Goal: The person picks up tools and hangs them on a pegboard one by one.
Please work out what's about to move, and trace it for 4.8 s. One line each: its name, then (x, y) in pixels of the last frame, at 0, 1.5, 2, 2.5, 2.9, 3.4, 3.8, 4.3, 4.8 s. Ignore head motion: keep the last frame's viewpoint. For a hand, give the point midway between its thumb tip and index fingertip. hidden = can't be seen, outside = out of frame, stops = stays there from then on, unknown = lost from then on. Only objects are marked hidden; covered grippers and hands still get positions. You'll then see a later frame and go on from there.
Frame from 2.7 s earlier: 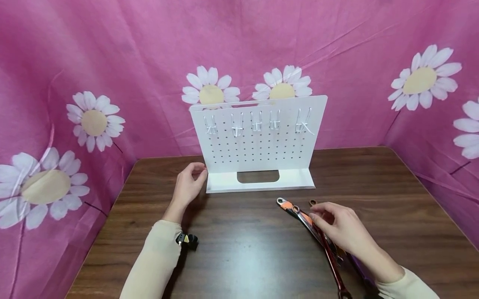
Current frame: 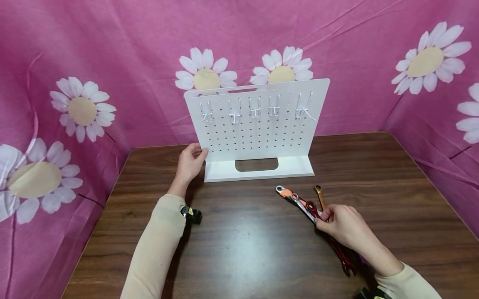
red combination wrench: (329, 238) (325, 222) (314, 215) (303, 203) (290, 192) (271, 180) (254, 170) (234, 160) (214, 152)
right hand: (328, 225) (323, 210) (320, 199) (309, 187) (293, 177) (275, 166) (255, 157) (234, 147) (214, 137)

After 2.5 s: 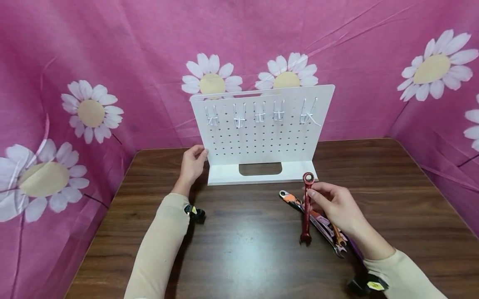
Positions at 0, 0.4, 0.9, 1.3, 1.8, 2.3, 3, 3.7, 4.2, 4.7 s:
red combination wrench: (307, 208) (293, 197) (275, 184) (258, 175) (238, 164) (219, 155) (215, 150) (217, 141) stops
right hand: (313, 193) (297, 182) (278, 170) (259, 161) (238, 151) (219, 141) (215, 135) (218, 130) (234, 137) (256, 149)

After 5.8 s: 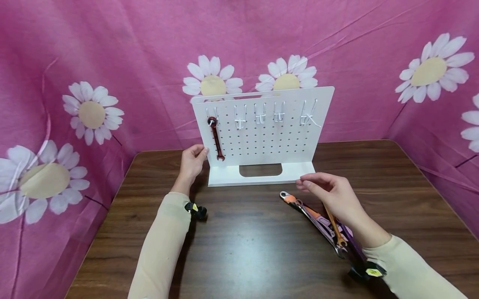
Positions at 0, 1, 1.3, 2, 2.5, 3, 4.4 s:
silver combination wrench: (320, 228) (320, 228) (320, 228) (318, 226) (320, 226) (318, 220) (301, 205)
right hand: (307, 183) (324, 223) (324, 227) (324, 230) (325, 228) (324, 223) (307, 207)

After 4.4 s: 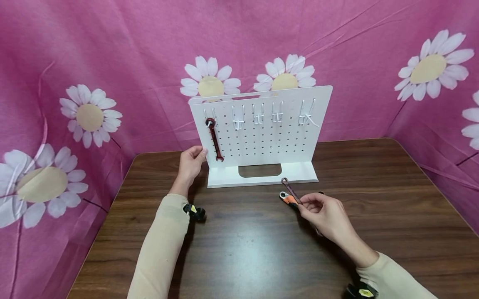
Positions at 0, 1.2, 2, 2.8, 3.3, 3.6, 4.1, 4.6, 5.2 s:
silver combination wrench: (301, 205) (272, 185) (252, 167) (242, 159) (242, 154) (242, 148) (241, 141) stops
right hand: (307, 207) (276, 184) (256, 164) (246, 157) (246, 151) (247, 146) (248, 143) (258, 147) (278, 155)

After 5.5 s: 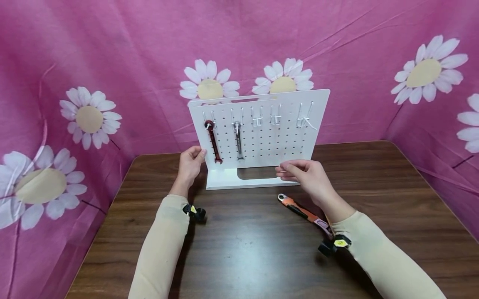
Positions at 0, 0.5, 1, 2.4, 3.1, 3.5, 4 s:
gold combination wrench: (329, 221) (329, 221) (329, 221) (330, 223) (334, 220) (329, 214) (319, 207)
right hand: (286, 165) (303, 174) (320, 184) (332, 218) (334, 217) (332, 209) (323, 200)

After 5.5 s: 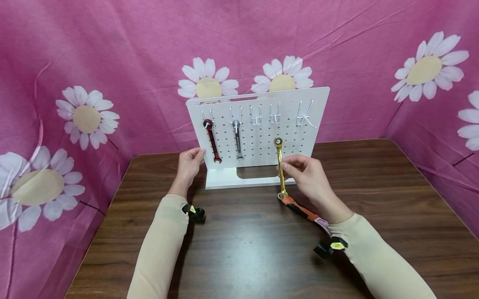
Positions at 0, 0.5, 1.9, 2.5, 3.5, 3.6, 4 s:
gold combination wrench: (281, 169) (267, 157) (259, 146) (258, 139) stops
right hand: (286, 165) (272, 155) (264, 143) (263, 134) (284, 151) (287, 153) (303, 162)

